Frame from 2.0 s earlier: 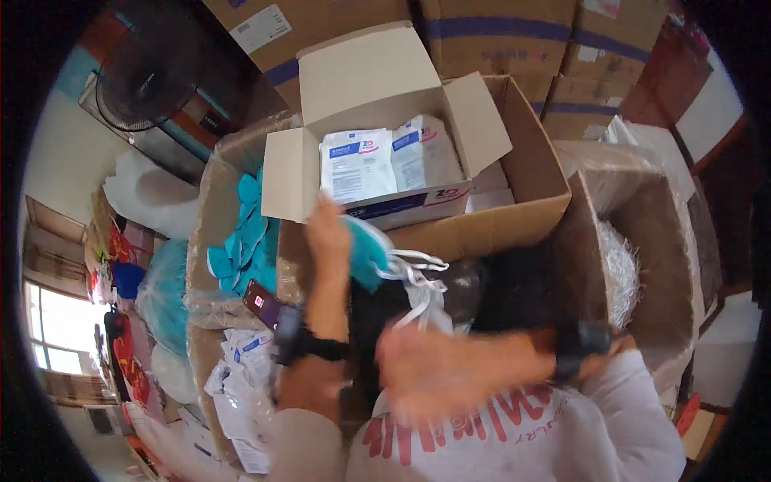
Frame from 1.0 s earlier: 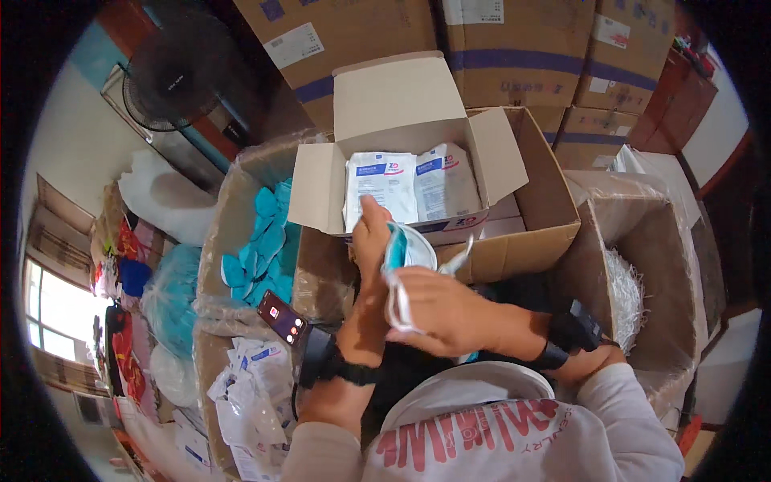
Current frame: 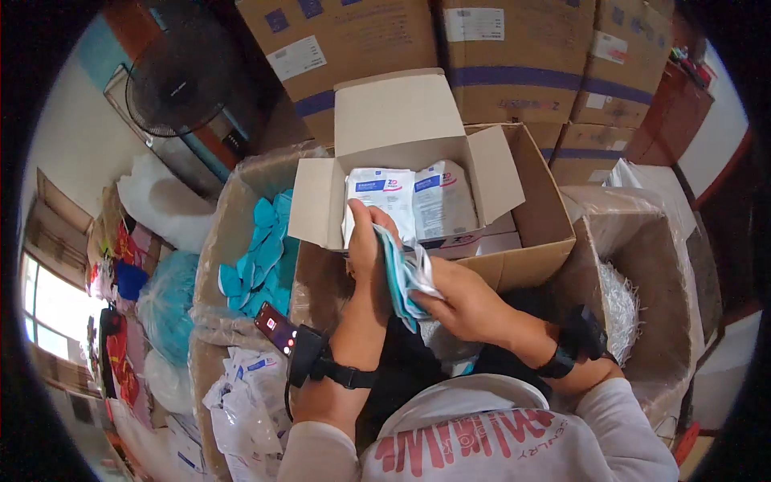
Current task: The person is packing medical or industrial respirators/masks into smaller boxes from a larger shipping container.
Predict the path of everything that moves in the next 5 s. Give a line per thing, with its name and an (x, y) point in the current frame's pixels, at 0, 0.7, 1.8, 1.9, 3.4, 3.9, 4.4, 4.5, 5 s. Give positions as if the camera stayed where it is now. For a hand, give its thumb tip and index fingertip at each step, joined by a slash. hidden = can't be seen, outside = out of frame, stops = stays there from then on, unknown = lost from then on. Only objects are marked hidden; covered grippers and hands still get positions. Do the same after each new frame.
stack of teal masks: (396, 277) (232, 234) hidden hidden hidden hidden hidden hidden hidden
bunch of white elastic straps: (420, 272) (609, 283) hidden hidden hidden hidden hidden hidden hidden
white and blue mask pouches: (384, 202) (384, 202) (388, 205) (391, 203) (456, 257) (469, 305) (473, 301) (466, 299) (458, 313)
left hand: (350, 199)/(380, 227) (174, 225)/(189, 221) (406, 209)/(377, 175) (402, 201)/(379, 173) (442, 260)/(443, 220) (427, 275)/(422, 253) (441, 268)/(441, 260) (443, 270)/(441, 262) (456, 278)/(452, 270)
right hand: (418, 299)/(414, 281) (631, 268)/(611, 259) (544, 303)/(542, 291) (548, 305)/(546, 293) (450, 270)/(429, 258) (480, 306)/(458, 302) (488, 274)/(490, 260) (489, 279)/(491, 253) (485, 279)/(492, 268)

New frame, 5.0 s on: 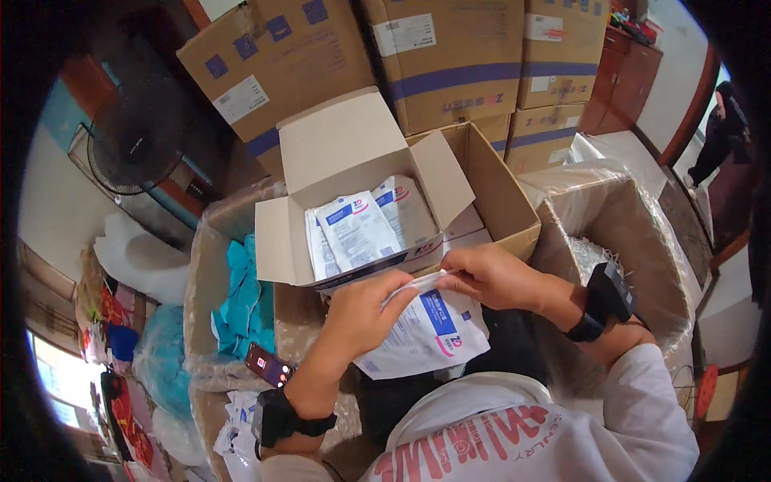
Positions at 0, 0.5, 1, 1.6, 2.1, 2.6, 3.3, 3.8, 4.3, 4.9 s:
white and blue mask pouches: (419, 325) (413, 352) (393, 343) (392, 329) (391, 328) (384, 333) (400, 342) (278, 312) (200, 347) hidden
pair of teal masks: hidden hidden hidden (414, 335) (407, 318) (542, 273) (467, 369) (531, 179) (525, 233) (422, 287)
bunch of white elastic straps: hidden hidden hidden hidden hidden (462, 286) (489, 270) (501, 263) (519, 321) (430, 342)
left hand: (413, 291)/(409, 284) (423, 314)/(416, 312) (388, 291)/(393, 297) (352, 296)/(355, 293) (343, 310)/(346, 302) (328, 317)/(332, 309) (373, 326)/(373, 320) (219, 304)/(227, 301) (167, 350)/(176, 348) (272, 336)/(278, 320)
right hand: (443, 287)/(449, 274) (438, 323)/(451, 309) (431, 372)/(442, 357) (436, 341)/(436, 327) (421, 319)/(417, 315) (476, 226)/(459, 244) (417, 340)/(417, 329) (552, 193)/(541, 192) (554, 231)/(544, 233) (450, 269)/(447, 278)

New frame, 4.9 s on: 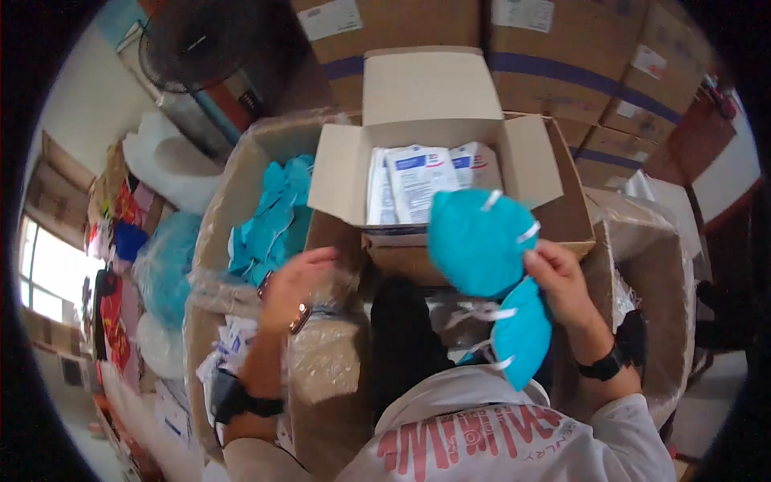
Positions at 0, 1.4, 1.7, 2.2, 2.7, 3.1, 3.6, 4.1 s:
pair of teal masks: (492, 265) (496, 285) (496, 313) (481, 303) (485, 312) (437, 299) (417, 294) (382, 290)
bunch of white elastic straps: (482, 325) (515, 259) (522, 297) (510, 311) (496, 307) (489, 301) (488, 302) (465, 291)
left hand: (303, 271)/(312, 255) (488, 286)/(480, 264) (493, 304)/(496, 278) (492, 275)/(486, 267) (522, 257)/(506, 253) (471, 222)/(456, 245) (446, 205)/(440, 237) (417, 225)/(407, 237)
right hand: (527, 257)/(518, 264) (519, 308)/(533, 284) (529, 317)/(537, 269) (502, 305)/(495, 301) (488, 296)/(488, 282) (535, 301)/(521, 308) (535, 298)/(518, 306) (527, 316)/(519, 328)

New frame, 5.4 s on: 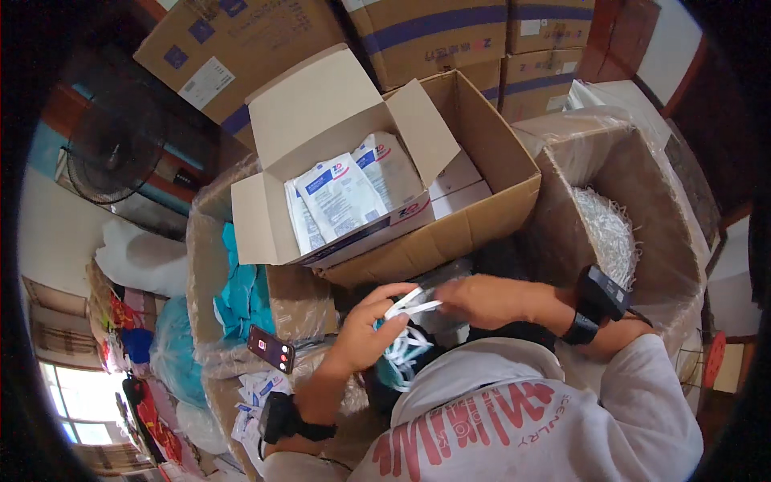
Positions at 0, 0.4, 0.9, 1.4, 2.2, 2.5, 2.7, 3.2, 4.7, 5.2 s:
pair of teal masks: (398, 359) (407, 350) (404, 373) (410, 384) (412, 370) (423, 357) (401, 383) (377, 422) (342, 330) (358, 352)
bunch of white elastic straps: (410, 323) (412, 314) (424, 323) (462, 375) (399, 324) (410, 328) (423, 327) (409, 392) (310, 272) (377, 307)
left hand: (404, 316)/(411, 305) (398, 302)/(405, 285) (441, 328)/(429, 320) (477, 393)/(468, 392) (381, 291)/(394, 315) (409, 305)/(421, 314) (437, 332)/(429, 320) (418, 394)/(412, 392) (296, 242)/(302, 265) (368, 290)/(362, 271)
right hand: (446, 310)/(447, 305) (441, 302)/(453, 309) (442, 339)/(449, 335) (503, 387)/(504, 385) (449, 303)/(448, 313) (426, 329)/(426, 324) (443, 334)/(444, 330) (527, 356)/(533, 355) (406, 339)/(401, 350) (419, 320)/(419, 329)

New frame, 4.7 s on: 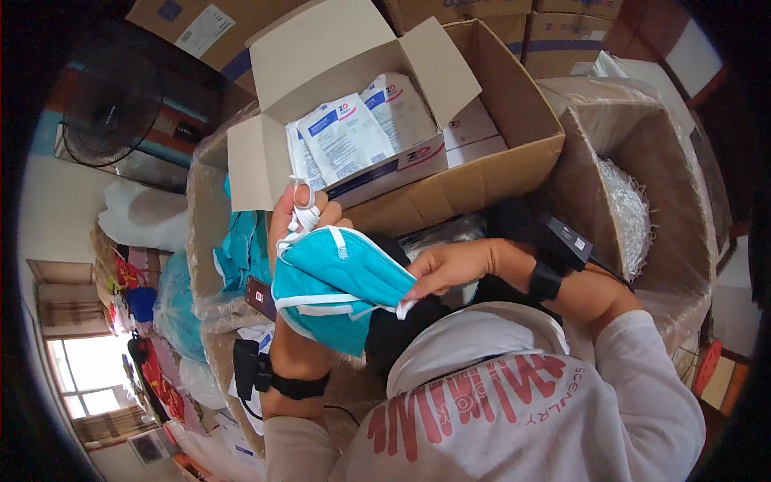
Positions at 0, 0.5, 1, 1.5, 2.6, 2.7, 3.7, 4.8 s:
pair of teal masks: (337, 284) (356, 309) (418, 346) (398, 347) (385, 310) (385, 309) (387, 279) (321, 169)
bunch of white elastic straps: (304, 217) (378, 259) (423, 310) (459, 327) (397, 275) (399, 280) (410, 288) (392, 113)
left hand: (289, 184)/(293, 210) (369, 240)/(364, 218) (418, 283)/(426, 287) (472, 357)/(464, 351) (395, 256)/(375, 211) (400, 257)/(376, 208) (378, 220)/(378, 231) (234, 90)/(279, 119)
right hand: (408, 297)/(402, 308) (424, 276)/(423, 287) (440, 298)/(443, 291) (512, 356)/(512, 348) (403, 309)/(399, 273) (400, 313)/(397, 281) (404, 292)/(406, 287) (398, 100)/(381, 134)

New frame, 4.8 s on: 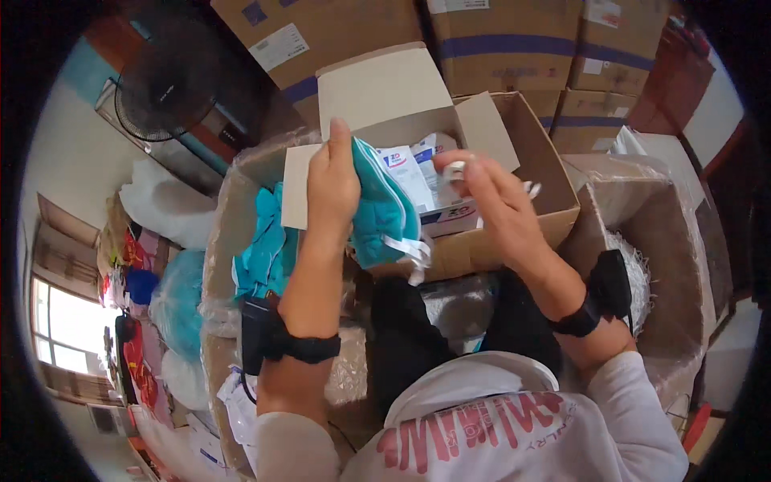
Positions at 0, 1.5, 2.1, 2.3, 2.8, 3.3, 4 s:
pair of teal masks: (381, 207) (359, 310) (240, 243) hidden hidden hidden hidden
white and blue mask pouches: (402, 176) (402, 176) (402, 176) (402, 176) (399, 188) (394, 174) (419, 164)
left hand: (327, 118)/(355, 155) (324, 245)/(354, 262) (209, 202)/(199, 200) (298, 164)/(295, 159) (380, 188)/(353, 168) (350, 144)/(348, 145) (409, 147)/(400, 136)
right hand: (469, 167)/(447, 190) (656, 224)/(659, 230) (581, 241)/(582, 238) (571, 247)/(572, 242) (555, 283)/(554, 273) (546, 279)/(544, 270) (531, 282)/(526, 271)

